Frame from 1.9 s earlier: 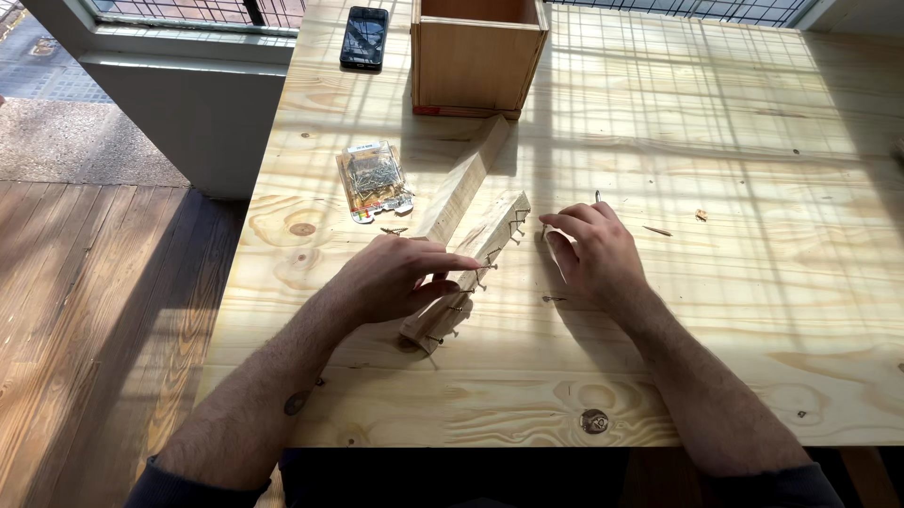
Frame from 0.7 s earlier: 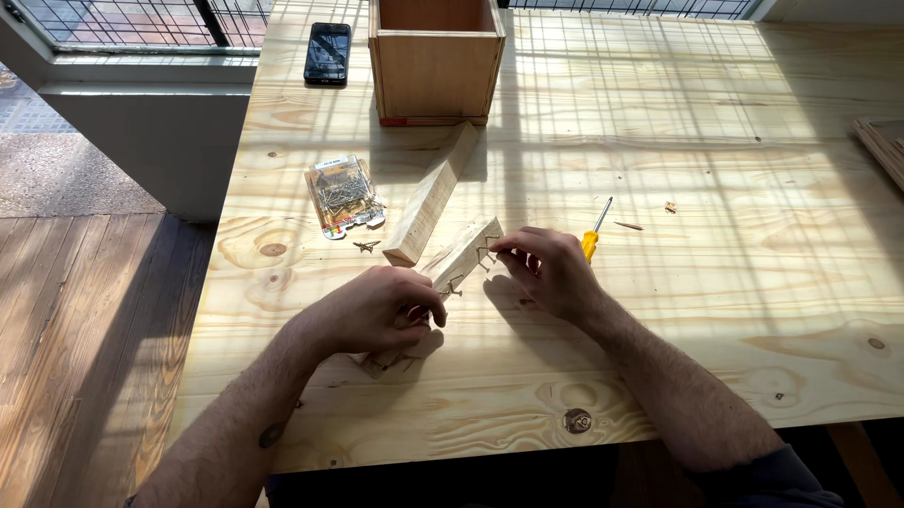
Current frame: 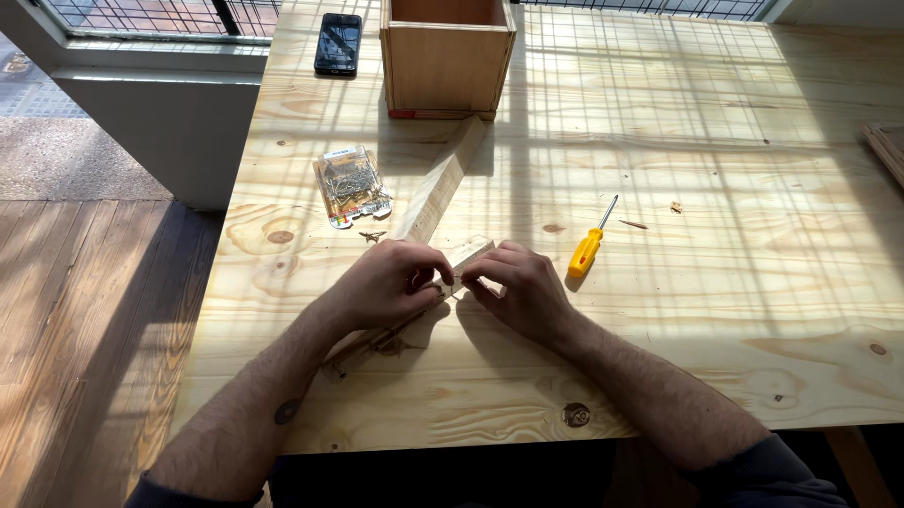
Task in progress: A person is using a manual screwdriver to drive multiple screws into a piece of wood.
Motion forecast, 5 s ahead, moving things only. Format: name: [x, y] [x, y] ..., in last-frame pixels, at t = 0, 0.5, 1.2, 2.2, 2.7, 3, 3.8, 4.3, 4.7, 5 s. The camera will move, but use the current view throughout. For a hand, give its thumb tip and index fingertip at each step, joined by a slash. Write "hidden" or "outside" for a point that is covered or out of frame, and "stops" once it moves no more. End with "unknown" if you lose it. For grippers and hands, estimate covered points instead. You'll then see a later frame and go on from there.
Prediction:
yellow-handled screwdriver: [592, 241] [592, 241] [592, 241] [590, 243] [582, 250] [551, 291] [543, 291] [538, 300] [544, 298] [535, 296]
left hand: [438, 285]/[446, 279] [441, 283]/[455, 273] [461, 273]/[457, 275] [462, 274]/[455, 275] stops
right hand: [467, 278]/[461, 281] [472, 272]/[465, 275] [470, 270]/[467, 265] [558, 240]/[585, 231] [604, 280]/[591, 242] [570, 302]/[555, 280] [569, 302]/[551, 283] [555, 313]/[557, 296] [568, 322]/[559, 296] [556, 303]/[557, 290]

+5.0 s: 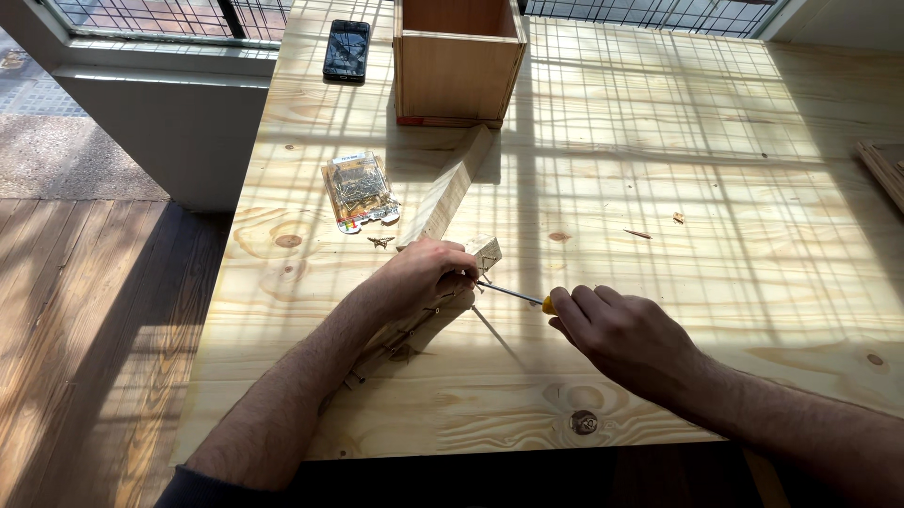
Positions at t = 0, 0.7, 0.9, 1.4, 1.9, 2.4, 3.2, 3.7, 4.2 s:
yellow-handled screwdriver: [547, 303] [547, 305] [545, 303] [542, 293] [534, 295] [539, 280] [530, 293] stops
right hand: [565, 310]/[565, 297] [556, 307]/[566, 321] [552, 299]/[564, 325] [556, 316]/[554, 294] [542, 288]/[537, 301] [557, 299]/[548, 279] [536, 289]/[529, 297] [544, 289]/[527, 279] [543, 298]/[533, 285]

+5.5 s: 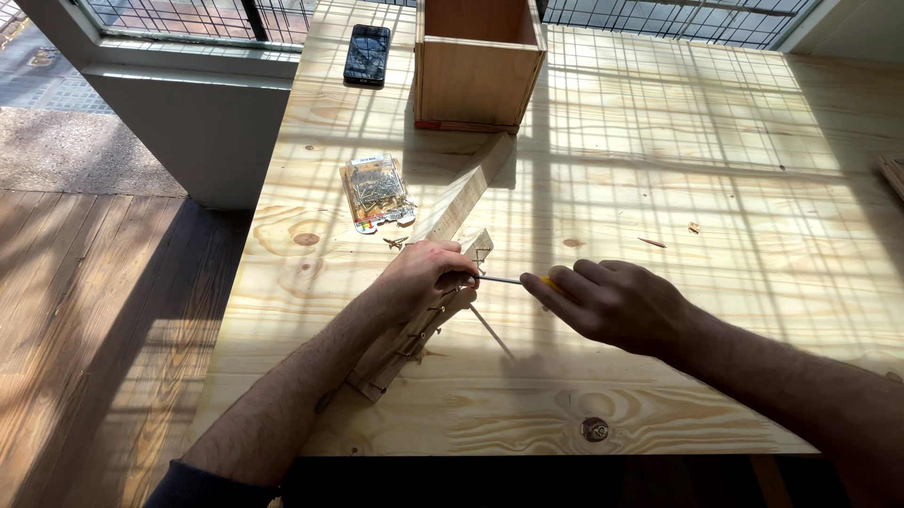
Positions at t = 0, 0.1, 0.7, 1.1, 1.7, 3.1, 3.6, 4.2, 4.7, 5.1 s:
yellow-handled screwdriver: [544, 282] [544, 288] [540, 293] [542, 287] [543, 289] [574, 303] [568, 292] [571, 282] stops
wooden block with zigzag line and screws: [428, 310] [428, 310] [428, 310] [428, 309] [426, 312] [456, 298] stops
small metal screw: [475, 278] [476, 278] [476, 275] [474, 276] [471, 275] [512, 267] stops
left hand: [478, 280]/[474, 283] [478, 280]/[475, 283] [478, 281]/[474, 281] [475, 281]/[477, 278] [470, 264]/[473, 264] [475, 290]/[483, 276] [467, 272]/[478, 264] stops
right hand: [559, 285]/[538, 282] [561, 290]/[535, 286] [548, 295]/[529, 291] [554, 288]/[535, 283] [557, 310]/[544, 284] [589, 326]/[575, 295] [576, 306]/[551, 291] [586, 300]/[568, 285] [570, 292]/[546, 283] [582, 297]/[563, 263]

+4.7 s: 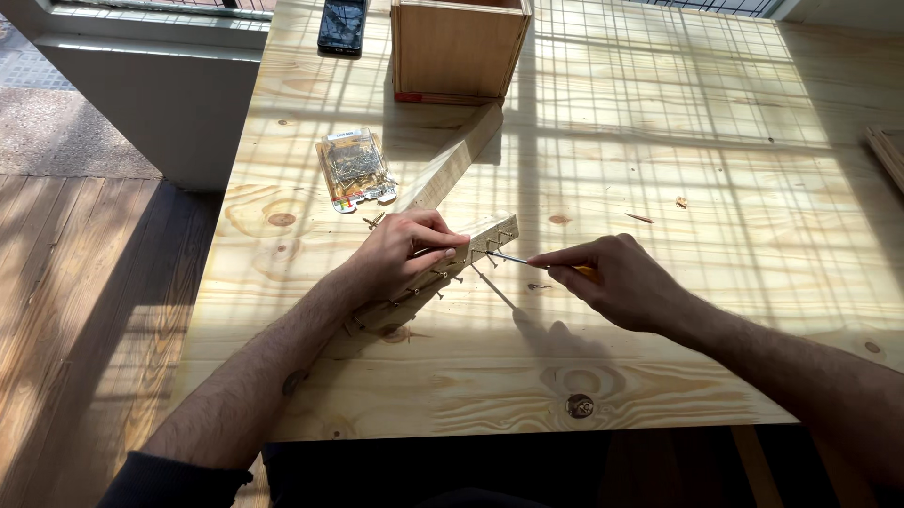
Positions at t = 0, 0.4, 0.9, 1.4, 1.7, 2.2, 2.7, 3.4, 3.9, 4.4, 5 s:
yellow-handled screwdriver: [562, 268] [561, 263] [557, 268] [553, 267] [557, 258] [541, 261] [560, 244] [602, 183] [557, 215] [523, 264] [529, 231]
wooden block with zigzag line and screws: [438, 272] [439, 272] [437, 271] [436, 271] [434, 273] [432, 273] [441, 268] [453, 264] [453, 264] [456, 263] [465, 234]
small metal screw: hidden hidden hidden hidden hidden hidden hidden hidden [382, 223] [414, 250] [430, 245]
left hand: [453, 253]/[466, 243] [453, 251]/[464, 242] [451, 251]/[464, 241] [450, 249]/[464, 241] [433, 248]/[464, 242] [427, 245]/[465, 246] [433, 248]/[468, 238] [378, 230]/[380, 213] [376, 224]/[376, 220] [407, 238]/[407, 244] [426, 250]/[433, 251]
right hand: [558, 270]/[534, 262] [570, 275]/[550, 241] [577, 277]/[542, 267] [560, 269]/[537, 256] [578, 272]/[552, 261] [558, 278]/[538, 265] [550, 256]/[539, 231] [571, 199]/[573, 198] [546, 221]/[549, 222] [511, 257]/[505, 252] [511, 240]/[512, 233]

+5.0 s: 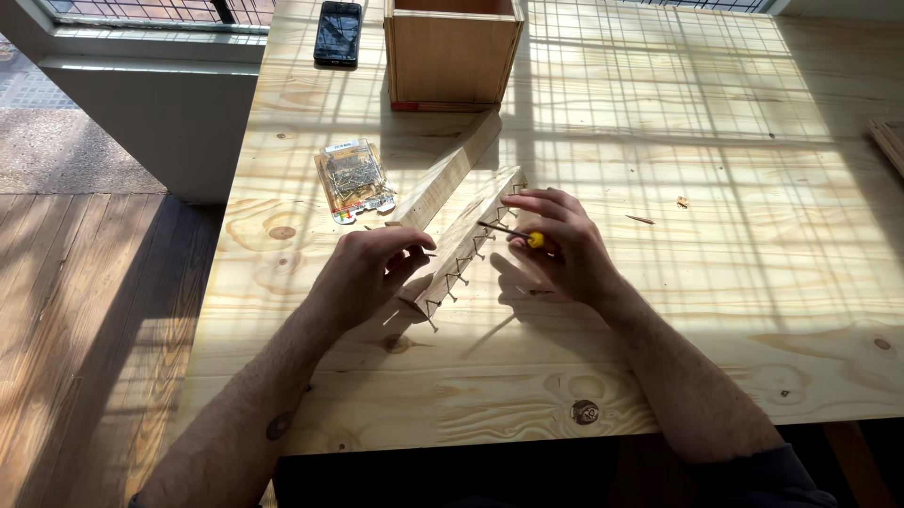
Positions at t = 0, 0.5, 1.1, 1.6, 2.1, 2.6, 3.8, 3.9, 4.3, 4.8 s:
yellow-handled screwdriver: [527, 237] [566, 202] [551, 214] [542, 221] [548, 212] [541, 221] [527, 249] [531, 275] [544, 319] [537, 316]
small metal screw: [428, 254] [427, 258] [442, 276] [448, 283] [446, 280] [441, 280] [449, 283] stops
left hand: [424, 259]/[432, 259] [424, 251]/[439, 253] [440, 279]/[448, 278] [447, 286]/[450, 286] [449, 284]/[453, 284] [443, 284]/[443, 285] [453, 286]/[454, 285] stops
right hand: [509, 246]/[510, 239] [546, 208]/[542, 214] [533, 220]/[531, 227] [528, 226]/[526, 233] [530, 220]/[527, 226] [525, 230]/[524, 230] [534, 262]/[514, 240] [541, 287]/[522, 257] [555, 329]/[527, 302] [547, 326]/[517, 300]

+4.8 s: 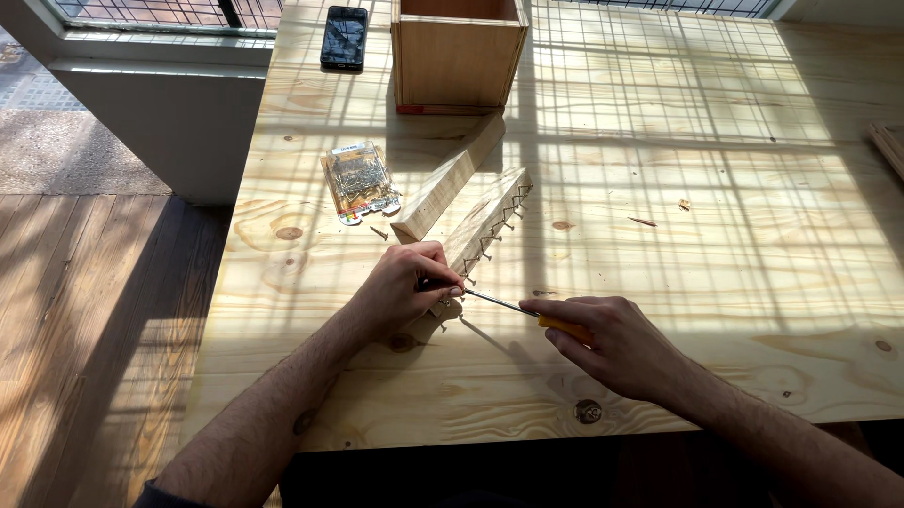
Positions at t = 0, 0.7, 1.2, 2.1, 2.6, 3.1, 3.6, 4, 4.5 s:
yellow-handled screwdriver: [541, 317] [536, 312] [529, 303] [533, 305] [530, 314] [526, 300] stops
right hand: [551, 328]/[521, 302] [561, 323]/[517, 310] [543, 312]/[514, 300] [550, 311]/[516, 305] [533, 298]/[512, 305] [546, 293]/[534, 299] [531, 312]/[507, 301] [533, 318]/[513, 306] [540, 303]/[514, 300]

